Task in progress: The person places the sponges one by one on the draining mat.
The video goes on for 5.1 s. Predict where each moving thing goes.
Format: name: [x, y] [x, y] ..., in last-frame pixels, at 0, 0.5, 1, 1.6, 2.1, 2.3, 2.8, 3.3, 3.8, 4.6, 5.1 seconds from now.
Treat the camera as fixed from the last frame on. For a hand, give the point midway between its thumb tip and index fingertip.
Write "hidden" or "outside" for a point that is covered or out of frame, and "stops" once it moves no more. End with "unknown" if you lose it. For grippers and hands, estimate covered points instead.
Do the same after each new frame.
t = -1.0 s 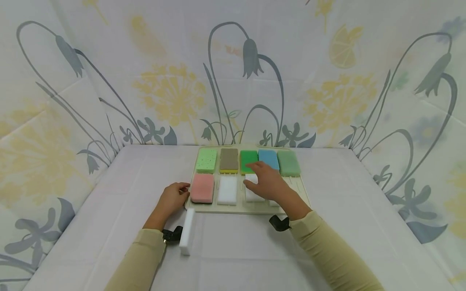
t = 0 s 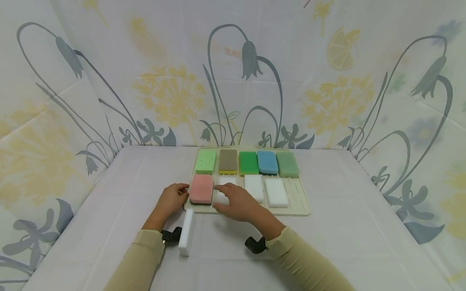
white rectangular sponge: [186, 232] [186, 232] [186, 232] [184, 233] [186, 236] [190, 233] [207, 219] [223, 208] [237, 199] [266, 187] [281, 184]
right hand: [216, 195] [202, 207] [195, 218] [188, 221] [187, 222] [190, 219] [206, 206] [221, 197] [235, 188] [263, 177] [279, 173]

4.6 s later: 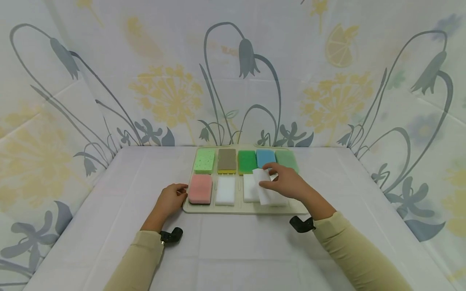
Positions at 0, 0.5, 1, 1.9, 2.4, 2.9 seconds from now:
white rectangular sponge: [265, 187] [280, 183] [289, 183] [294, 186] [294, 189] hidden
right hand: [262, 176] [278, 172] [287, 173] [290, 176] [289, 179] unknown

